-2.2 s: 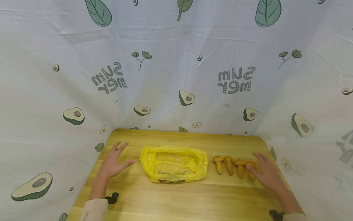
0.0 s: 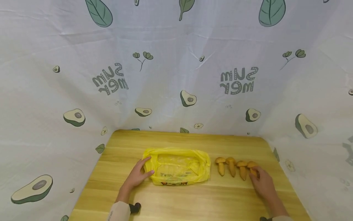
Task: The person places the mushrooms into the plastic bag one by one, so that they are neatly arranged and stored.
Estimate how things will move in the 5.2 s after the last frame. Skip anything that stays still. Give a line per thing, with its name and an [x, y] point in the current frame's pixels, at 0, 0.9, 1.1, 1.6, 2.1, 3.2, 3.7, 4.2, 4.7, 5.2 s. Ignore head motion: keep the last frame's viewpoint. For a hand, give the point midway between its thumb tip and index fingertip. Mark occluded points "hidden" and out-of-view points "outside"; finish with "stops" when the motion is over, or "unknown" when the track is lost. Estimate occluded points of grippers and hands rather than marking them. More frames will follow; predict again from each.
orange-yellow mushroom: [253, 168] [253, 168] [253, 167] [246, 161] [233, 155] [205, 153] [195, 155] [182, 155] [173, 157] [168, 160]
orange-yellow mushroom: [243, 169] [243, 169] [243, 169] [240, 163] [247, 156] [243, 159] stops
right hand: [259, 172] [260, 172] [259, 170] [253, 165] [239, 160] [212, 159] [201, 161] [188, 160] [179, 162] [173, 165]

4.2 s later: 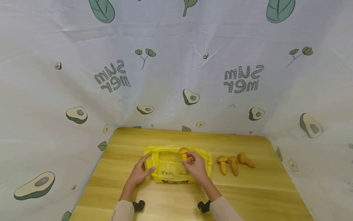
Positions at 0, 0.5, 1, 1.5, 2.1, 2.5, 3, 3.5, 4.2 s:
orange-yellow mushroom: [184, 154] [175, 156] [169, 159] [165, 161] stops
right hand: [190, 159] [180, 161] [175, 164] [171, 165] [170, 165] [173, 165] [184, 164] [202, 163] [226, 160]

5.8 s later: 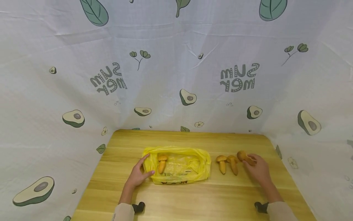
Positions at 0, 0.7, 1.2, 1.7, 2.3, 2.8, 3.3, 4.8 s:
orange-yellow mushroom: [245, 158] [245, 158] [244, 158] [245, 158] [240, 156] [232, 155] [225, 154] [204, 152]
right hand: [254, 160] [254, 160] [254, 161] [253, 161] [248, 160] [239, 159] [232, 158] [210, 157]

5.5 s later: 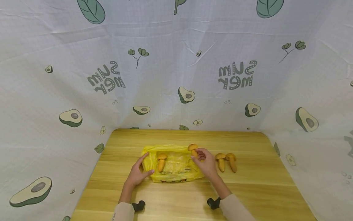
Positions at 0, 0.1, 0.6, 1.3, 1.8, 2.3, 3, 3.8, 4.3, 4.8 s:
orange-yellow mushroom: [194, 151] [192, 151] [188, 152] [179, 154] [174, 156] [173, 158] stops
right hand: [200, 155] [199, 156] [193, 157] [184, 159] [179, 160] [178, 162] [177, 164] [177, 162] [179, 161] [187, 160]

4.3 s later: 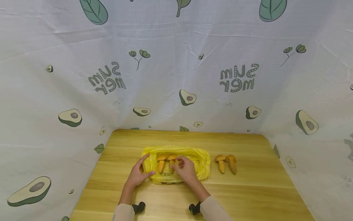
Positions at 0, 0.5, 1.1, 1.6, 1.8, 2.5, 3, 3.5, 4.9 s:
right hand: [180, 164] [187, 163] [196, 161] [206, 160] [210, 159] [222, 161] [230, 162] [237, 163] [239, 166]

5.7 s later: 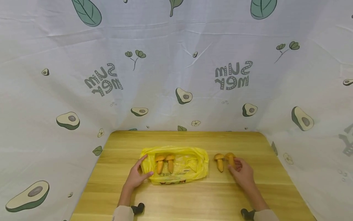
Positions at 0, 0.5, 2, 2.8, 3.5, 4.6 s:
orange-yellow mushroom: [231, 160] [228, 157] [212, 153] [201, 152] [193, 153] [182, 158]
right hand: [238, 164] [236, 161] [219, 157] [208, 156] [199, 158] [188, 163]

